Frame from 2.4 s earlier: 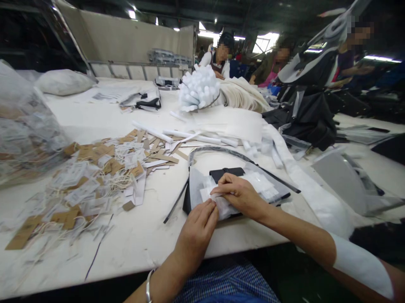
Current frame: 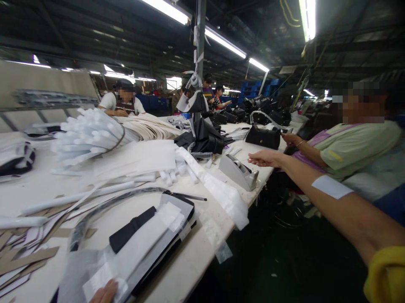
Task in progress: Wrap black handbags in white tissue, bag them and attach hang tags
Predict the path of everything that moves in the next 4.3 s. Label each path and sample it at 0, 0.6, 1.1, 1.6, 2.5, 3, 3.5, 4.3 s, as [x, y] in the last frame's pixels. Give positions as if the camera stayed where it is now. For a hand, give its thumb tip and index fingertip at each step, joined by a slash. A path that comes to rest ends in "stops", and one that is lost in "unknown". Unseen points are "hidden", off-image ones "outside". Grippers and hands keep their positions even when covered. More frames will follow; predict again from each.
black handbag wrapped in tissue: [136, 244] [136, 244] [136, 244] [136, 244] [136, 244] [136, 244] [136, 244] [139, 254]
piece of clear tape: hidden [256, 183] [209, 220] [97, 292] [110, 276] [109, 264] stops
right hand: [247, 156]/[249, 161] [258, 183]/[259, 184] [206, 221]/[208, 221] [104, 285]/[106, 284] [112, 271]/[112, 268] [103, 265]/[109, 244] [107, 278]/[88, 243] [100, 246]/[104, 244]

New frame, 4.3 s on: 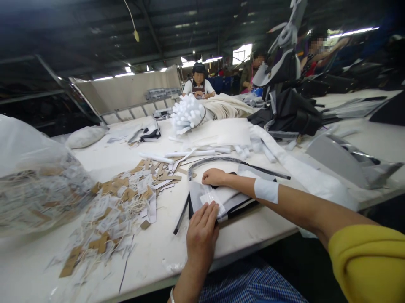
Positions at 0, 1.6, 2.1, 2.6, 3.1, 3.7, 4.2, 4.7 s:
black handbag wrapped in tissue: [227, 198] [223, 179] [234, 173] [243, 169] [250, 165] stops
white foam sheet: [225, 135] [225, 135] [225, 135] [227, 140] [219, 152] [218, 150] [218, 143] [221, 130]
left hand: [211, 223]/[219, 206] [187, 181]/[201, 185] [215, 138]/[216, 138] [230, 136]/[225, 131] [218, 145]/[217, 140] [217, 146]/[217, 143] [214, 140]/[216, 131] [207, 137]/[210, 128]
right hand: [203, 184]/[203, 184] [263, 156]/[265, 146] unknown

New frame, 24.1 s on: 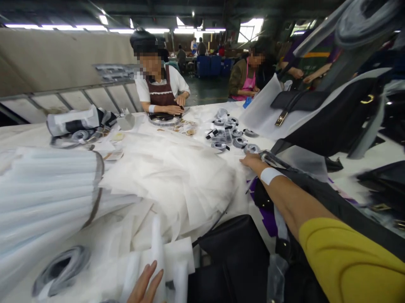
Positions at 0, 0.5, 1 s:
right hand: [241, 157]/[247, 152] [246, 160]/[250, 145] [240, 150]/[244, 139]

